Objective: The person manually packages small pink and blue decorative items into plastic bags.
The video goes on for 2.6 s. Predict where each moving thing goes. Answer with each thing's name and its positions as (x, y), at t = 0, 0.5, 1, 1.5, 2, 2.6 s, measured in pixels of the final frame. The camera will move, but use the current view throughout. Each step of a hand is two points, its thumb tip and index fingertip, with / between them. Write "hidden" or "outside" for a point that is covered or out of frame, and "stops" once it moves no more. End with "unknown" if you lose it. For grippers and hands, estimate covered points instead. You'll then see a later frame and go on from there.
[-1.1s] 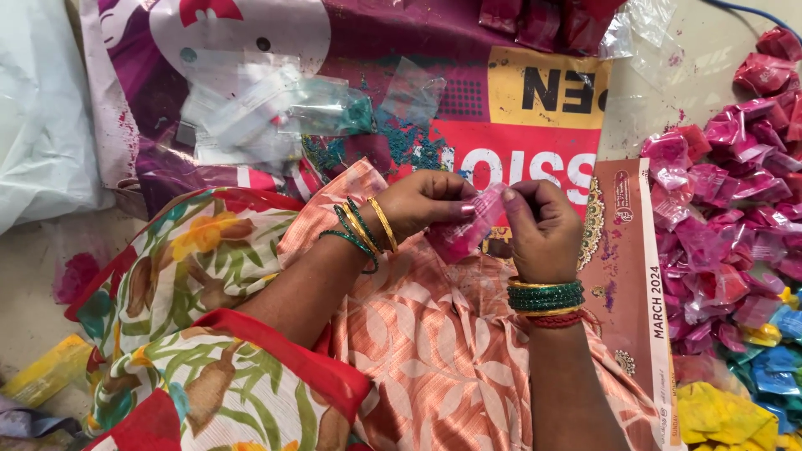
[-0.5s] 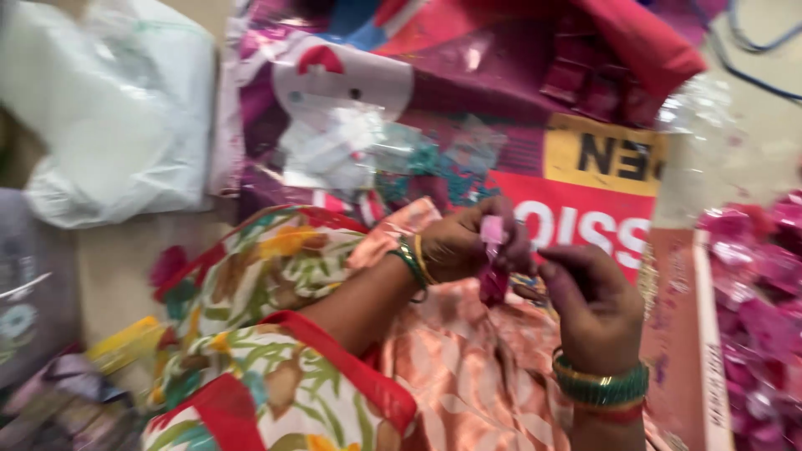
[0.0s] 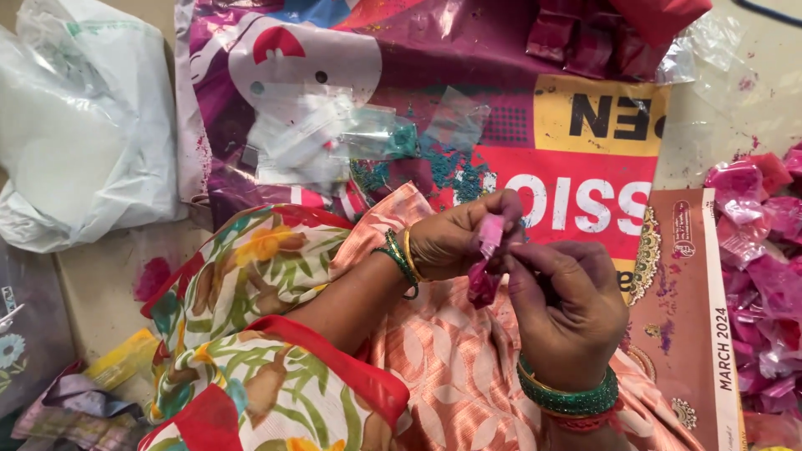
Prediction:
small plastic bag of pink powder: (486, 261) (508, 270) (527, 262) (529, 256) (516, 240) (527, 243)
small metal spoon: hidden (515, 297) (531, 308) (529, 305) hidden hidden
left hand: (487, 240)/(507, 220) (514, 260)/(530, 245) (521, 260)/(535, 257) (521, 248)/(531, 248) (522, 225)/(530, 224) (533, 225)/(537, 221)
right hand: (513, 262)/(523, 243) (527, 268)/(525, 250) (551, 246)/(565, 237) (562, 241)/(569, 237) (530, 239)/(537, 232) (545, 234)/(559, 232)

